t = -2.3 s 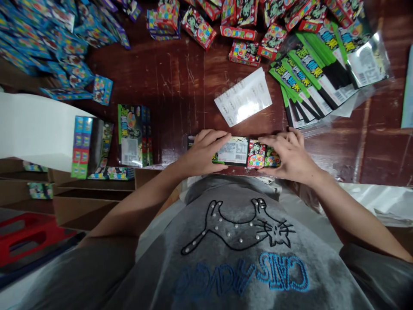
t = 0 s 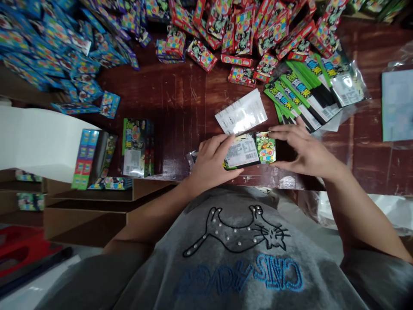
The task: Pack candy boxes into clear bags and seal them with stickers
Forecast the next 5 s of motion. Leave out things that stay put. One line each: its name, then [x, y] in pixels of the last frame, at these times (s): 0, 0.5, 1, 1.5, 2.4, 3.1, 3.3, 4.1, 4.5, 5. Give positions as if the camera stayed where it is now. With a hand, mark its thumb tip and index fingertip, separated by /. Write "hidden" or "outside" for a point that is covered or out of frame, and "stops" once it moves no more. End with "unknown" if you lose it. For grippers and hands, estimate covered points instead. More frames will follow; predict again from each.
clear bag with green and black card: [229, 154] [246, 156] [238, 162] [238, 165] [243, 162] [244, 161] [244, 163] [237, 133] [240, 161] [237, 169]
left hand: [238, 168]/[237, 136] [241, 149]/[235, 121] [224, 137]/[227, 136] [230, 139]/[229, 138] [235, 138]/[235, 136] [234, 135]/[237, 132] [238, 139]/[240, 136] [200, 143]/[180, 113] [226, 156]/[219, 130] [220, 146]/[220, 140]
right hand: [270, 165]/[265, 136] [258, 142]/[257, 128] [249, 144]/[250, 137] [243, 141]/[246, 139] [239, 108]/[229, 97] [245, 123]/[238, 106] [243, 134]/[234, 109] [266, 147]/[292, 110] [251, 146]/[281, 104] [248, 149]/[269, 104]

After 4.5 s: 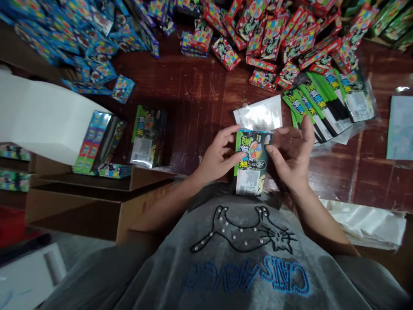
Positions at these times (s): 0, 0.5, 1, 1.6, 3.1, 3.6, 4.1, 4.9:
clear bag with green and black card: [252, 162] [247, 169] [251, 171] [252, 172] [134, 130] stops
clear bag with green and black card: [357, 96] [357, 96] [357, 96] [357, 96] [274, 160] [240, 165] [229, 157] [180, 143]
left hand: [243, 155]/[239, 128] [239, 144]/[238, 138] [249, 144]/[248, 145] [251, 151]/[250, 147] [287, 150]/[281, 149] [251, 159]/[249, 163] [242, 150]/[239, 155] [209, 133]/[202, 130]
right hand: [270, 148]/[308, 111] [266, 150]/[294, 110] [265, 146]/[287, 104] [259, 150]/[257, 141] [280, 161]/[283, 135] [250, 147]/[251, 136] [241, 141]/[243, 125] [215, 128]/[215, 107]

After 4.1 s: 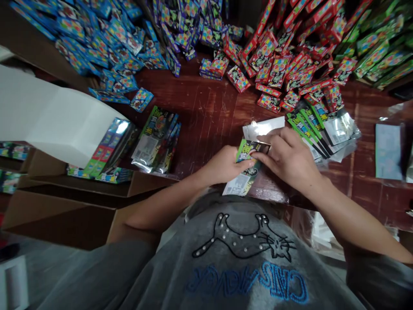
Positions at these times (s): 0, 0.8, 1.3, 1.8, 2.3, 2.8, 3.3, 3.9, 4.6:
clear bag with green and black card: [245, 168] [202, 153] [218, 153] [216, 150] [216, 150] [216, 150] [216, 150] [227, 161] [230, 168]
blue candy box: [141, 100] [141, 100] [141, 100] [146, 92] [219, 138] [250, 161] [256, 170] [272, 167] hidden
purple candy box: hidden [168, 60] [168, 60] [168, 60] [200, 77] [276, 170] [271, 173] [285, 176] [259, 174]
left hand: [252, 162]/[249, 166] [224, 146]/[216, 142] [199, 130]/[179, 115] [150, 80]/[147, 87] [210, 146]/[224, 143] [248, 175]/[255, 148] [254, 179]/[267, 149] [222, 171]/[232, 145] [228, 184]/[236, 155]
right hand: [254, 155]/[256, 141] [233, 142]/[234, 124] [228, 148]/[231, 153] [197, 85]/[188, 70] [207, 65]/[204, 58] [275, 182]/[280, 150] [260, 186]/[268, 149] [264, 179]/[286, 155] [258, 191]/[258, 163]

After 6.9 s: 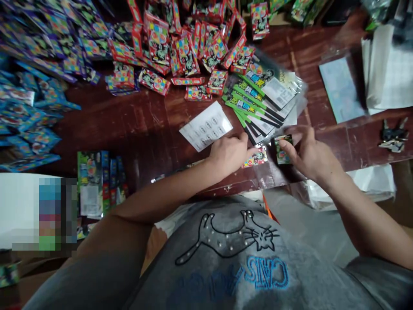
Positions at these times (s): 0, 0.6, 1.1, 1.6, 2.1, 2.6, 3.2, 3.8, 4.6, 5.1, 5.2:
clear bag with green and black card: [181, 171] [181, 171] [186, 180] [181, 185] [183, 183] [183, 178] [170, 182] [154, 187] [153, 191] [172, 180] [176, 178]
red candy box: [256, 157] [257, 161] [241, 166] [215, 176] hidden hidden hidden hidden hidden hidden hidden
green candy box: [283, 150] [275, 162] [256, 169] [228, 174] [225, 174] [219, 166] hidden hidden hidden hidden hidden
left hand: [254, 151]/[240, 143] [254, 169]/[263, 140] [208, 192]/[200, 155] [204, 192]/[201, 163] [206, 191]/[201, 161] [210, 187]/[200, 157] [190, 172]/[185, 156] [169, 167]/[172, 157] [178, 164]/[181, 163] [195, 156]/[196, 155] [197, 154]/[197, 154]
right hand: [279, 144]/[293, 131] [270, 179]/[276, 139] [245, 180]/[243, 149] [232, 195]/[219, 155] [234, 188]/[220, 165] [227, 184]/[215, 158] [204, 163]/[199, 153] [195, 163]/[199, 151] [186, 162]/[193, 161] [180, 129]/[180, 126] [181, 128]/[187, 129]

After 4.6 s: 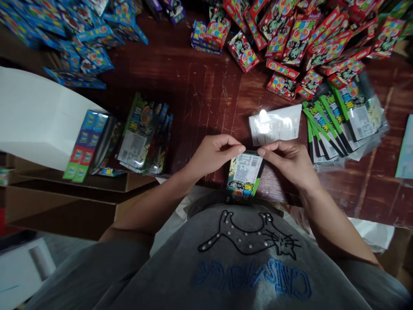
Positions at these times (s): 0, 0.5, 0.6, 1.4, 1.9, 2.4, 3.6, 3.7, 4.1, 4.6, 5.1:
white sticker sheet: [276, 125] [275, 131] [275, 129] [278, 135] [283, 131] stops
clear bag with green and black card: [245, 177] [254, 173] [253, 172] [251, 173] [254, 177] [250, 184] [251, 182] [251, 182] [250, 182] [251, 183] [254, 185]
left hand: [245, 151]/[243, 151] [259, 150]/[259, 149] [259, 148]/[259, 148] [261, 150]/[257, 147] [257, 157]/[259, 155] [256, 166]/[253, 158] [246, 173]/[249, 161] [245, 167]/[246, 161] [245, 163]/[244, 160] [250, 165]/[250, 158] [255, 171]/[255, 169]
right hand: [258, 154]/[260, 155] [256, 116]/[251, 111] [256, 115]/[254, 117] [277, 111]/[273, 112] [271, 157]/[265, 117] [262, 162]/[267, 127] [265, 171]/[282, 138] [266, 172]/[284, 140] [270, 170]/[293, 148] [267, 173]/[294, 140] [274, 171]/[293, 134]

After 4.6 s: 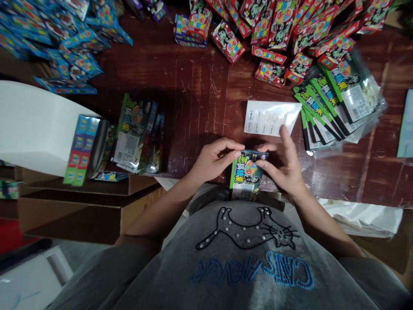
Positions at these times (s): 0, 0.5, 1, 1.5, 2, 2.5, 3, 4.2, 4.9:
clear bag with green and black card: [247, 174] [249, 176] [248, 177] [134, 126] [124, 128] [115, 131] stops
clear bag with green and black card: [353, 89] [353, 89] [353, 89] [362, 91] [374, 94] [256, 160] [226, 171] [208, 157] [204, 133]
left hand: [242, 156]/[242, 148] [247, 160]/[248, 158] [243, 158]/[244, 157] [90, 108]/[69, 81] [172, 105]/[162, 75] [259, 151]/[263, 139] [233, 173]/[242, 152] [217, 156]/[216, 155] [197, 129]/[201, 132]
right hand: [260, 162]/[283, 124] [266, 158]/[282, 118] [254, 158]/[254, 151] [311, 104]/[352, 41] [379, 120]/[362, 130] [274, 145]/[271, 121] [241, 169]/[247, 168] [209, 143]/[236, 136] [216, 140]/[225, 138]

